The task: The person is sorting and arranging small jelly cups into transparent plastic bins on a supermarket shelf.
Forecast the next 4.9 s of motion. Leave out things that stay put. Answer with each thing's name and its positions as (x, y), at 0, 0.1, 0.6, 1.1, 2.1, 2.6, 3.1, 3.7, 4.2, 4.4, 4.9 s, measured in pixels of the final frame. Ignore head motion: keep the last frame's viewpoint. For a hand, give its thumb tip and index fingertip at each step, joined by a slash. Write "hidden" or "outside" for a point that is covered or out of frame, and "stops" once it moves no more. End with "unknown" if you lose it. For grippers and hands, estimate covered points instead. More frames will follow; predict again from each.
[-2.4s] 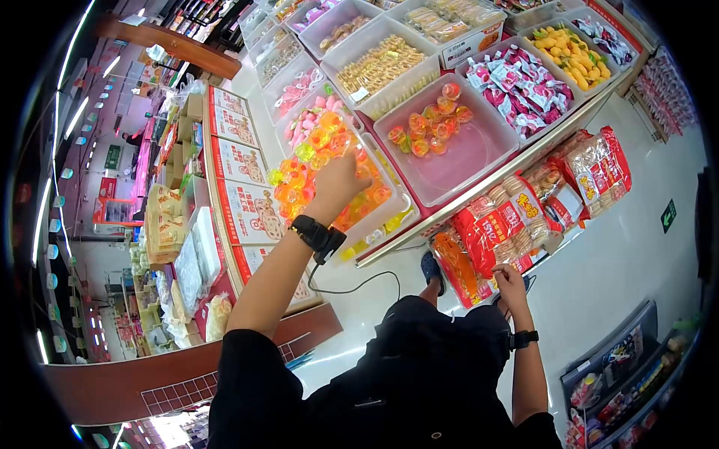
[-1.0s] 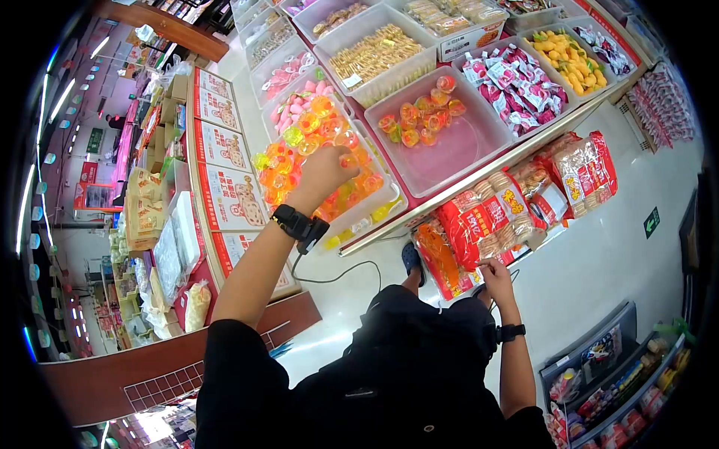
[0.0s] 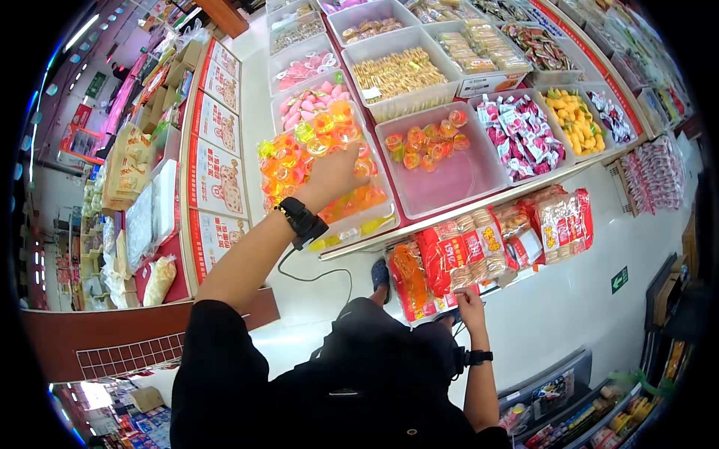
red-orange jelly cup: (411, 161) (411, 161) (411, 161) (411, 161) (421, 183) (429, 201) (363, 265) (288, 285) (267, 241) (261, 237) (267, 229)
orange jelly cup: (461, 143) (461, 143) (461, 143) (461, 143) (488, 166) (507, 185) (438, 254) (385, 281) (373, 199) (381, 196) (385, 190)
left hand: (367, 180)/(353, 160) (366, 177)/(355, 154) (374, 233)/(367, 227) (441, 169)/(428, 158) (448, 175)/(439, 168) (431, 203)/(434, 192) (380, 285)/(381, 258) (299, 284)/(310, 276) (273, 264)/(284, 233) (265, 260)/(280, 230) (273, 252)/(290, 225)
right hand: (459, 295)/(455, 293) (458, 295)/(455, 293) (465, 216)/(462, 214) (452, 163)/(449, 144) (456, 190)/(454, 186) (504, 175)/(483, 170) (421, 256)/(427, 235) (368, 296)/(381, 263) (347, 206)/(359, 180) (360, 203)/(365, 178) (361, 199)/(358, 172)

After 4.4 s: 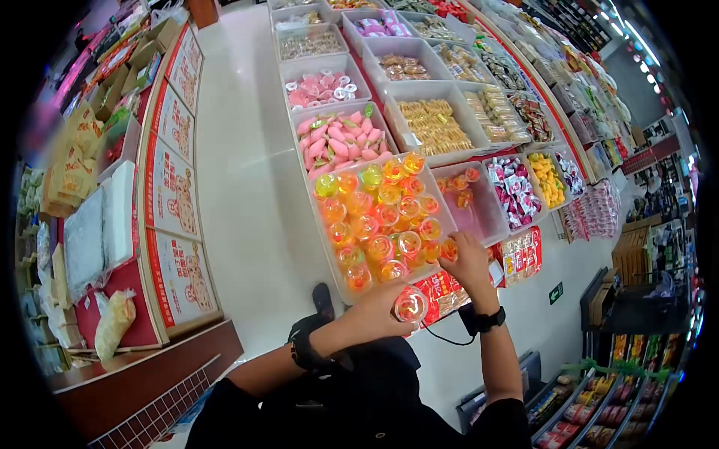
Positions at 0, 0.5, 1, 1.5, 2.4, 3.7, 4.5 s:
red-orange jelly cup: (410, 305) (407, 294) (407, 290) (407, 290) (409, 287) (403, 284) (395, 282)
left hand: (416, 327)/(417, 294) (418, 317)/(414, 286) (420, 313)/(414, 288) (417, 311)/(412, 286) (420, 309)/(411, 282) (415, 306)/(405, 273) (410, 303)/(402, 278)

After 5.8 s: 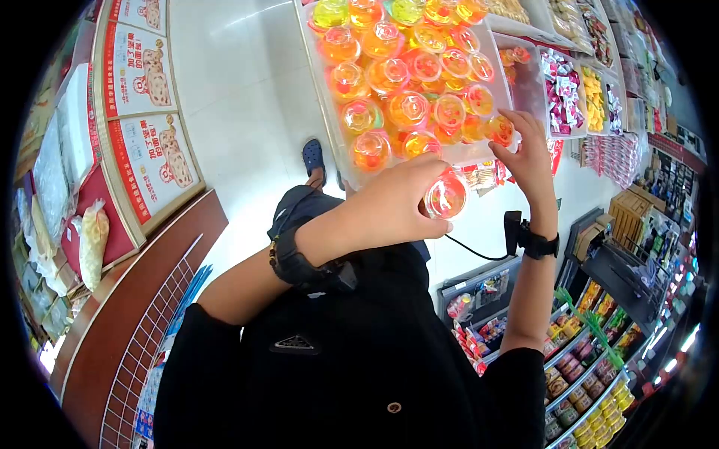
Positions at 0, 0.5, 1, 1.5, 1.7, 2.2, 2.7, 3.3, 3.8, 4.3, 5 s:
left hand: (447, 228)/(444, 172) (448, 226)/(445, 176) (452, 226)/(448, 184) (452, 224)/(449, 168) (452, 223)/(446, 174) (454, 224)/(450, 173) (454, 226)/(444, 162) (450, 223)/(442, 160) (457, 230)/(454, 186) (457, 227)/(453, 185) (457, 226)/(452, 172)
right hand: (497, 144)/(502, 110) (493, 144)/(499, 111) (496, 144)/(501, 111) (494, 144)/(500, 110) (494, 144)/(500, 110) (492, 146)/(498, 111) (501, 144)/(505, 113) (489, 144)/(495, 114) (500, 143)/(504, 107) (491, 143)/(497, 107) (493, 140)/(496, 97)

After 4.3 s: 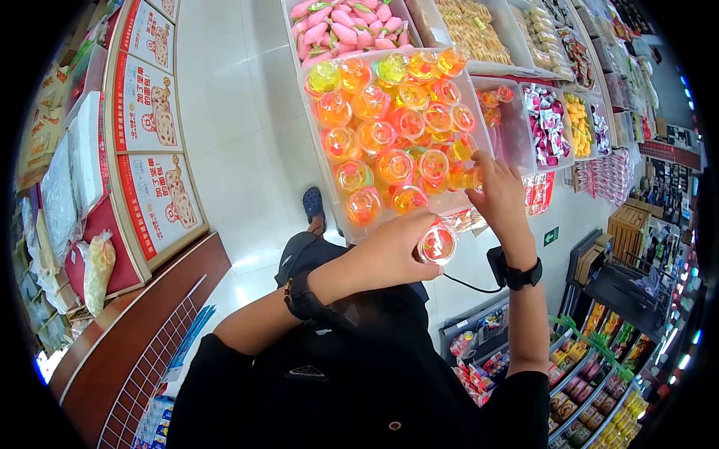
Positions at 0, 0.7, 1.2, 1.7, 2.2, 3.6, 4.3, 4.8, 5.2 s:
orange jelly cup: (474, 178) (471, 176) (470, 176) (478, 179) (481, 177) (459, 181) (494, 173) (483, 181) (478, 178)
left hand: (440, 271)/(436, 234) (440, 270)/(435, 222) (440, 269)/(433, 215) (438, 269)/(433, 219) (439, 272)/(434, 225) (439, 278)/(438, 235) (436, 272)/(434, 234) (438, 271)/(436, 227) (437, 272)/(432, 222)
right hand: (473, 189)/(476, 156) (476, 186)/(476, 145) (466, 188)/(477, 147) (478, 191)/(485, 163) (485, 188)/(488, 168) (460, 180)/(471, 177) (488, 183)/(502, 162) (480, 196)/(482, 167) (477, 197)/(477, 166)

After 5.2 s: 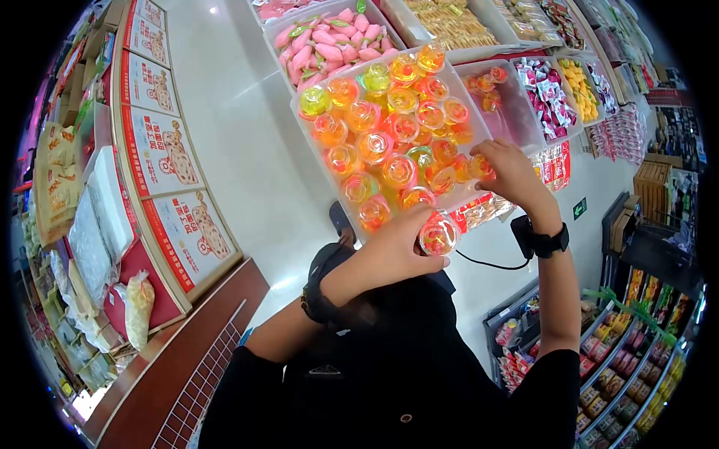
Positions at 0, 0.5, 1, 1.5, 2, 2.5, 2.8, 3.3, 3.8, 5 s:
right hand: (483, 184)/(476, 155) (483, 182)/(475, 155) (476, 183)/(472, 155) (470, 173)/(471, 156) (482, 158)/(484, 154) (487, 156)/(485, 153) (491, 161)/(478, 150) (494, 164)/(479, 146) (443, 180)/(444, 156) (433, 171)/(435, 146)

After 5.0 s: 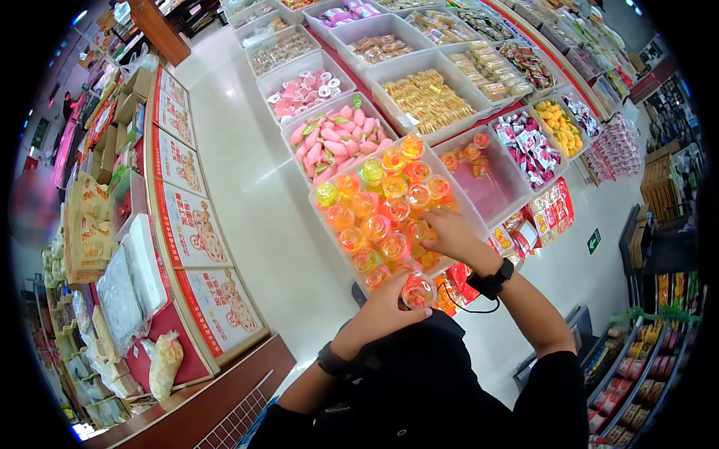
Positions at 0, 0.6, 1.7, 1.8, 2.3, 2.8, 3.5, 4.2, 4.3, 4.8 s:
red-orange jelly cup: (418, 292) (421, 293) (418, 291) (418, 290) (421, 292) (420, 293) (419, 304) (412, 317) stops
left hand: (432, 313)/(420, 272) (432, 314)/(426, 278) (431, 309)/(423, 280) (430, 308)/(421, 278) (430, 312)/(423, 277) (431, 314)/(422, 276) (425, 327)/(425, 293) (415, 339)/(422, 303) (416, 339)/(421, 302) (414, 342)/(416, 313)
right hand: (424, 240)/(423, 220) (449, 212)/(447, 211) (439, 211)/(440, 210) (440, 213)/(441, 212) (447, 219)/(443, 213) (451, 226)/(446, 211) (445, 238)/(437, 224) (433, 251)/(435, 251) (429, 253)/(432, 254) (435, 252)/(439, 251)

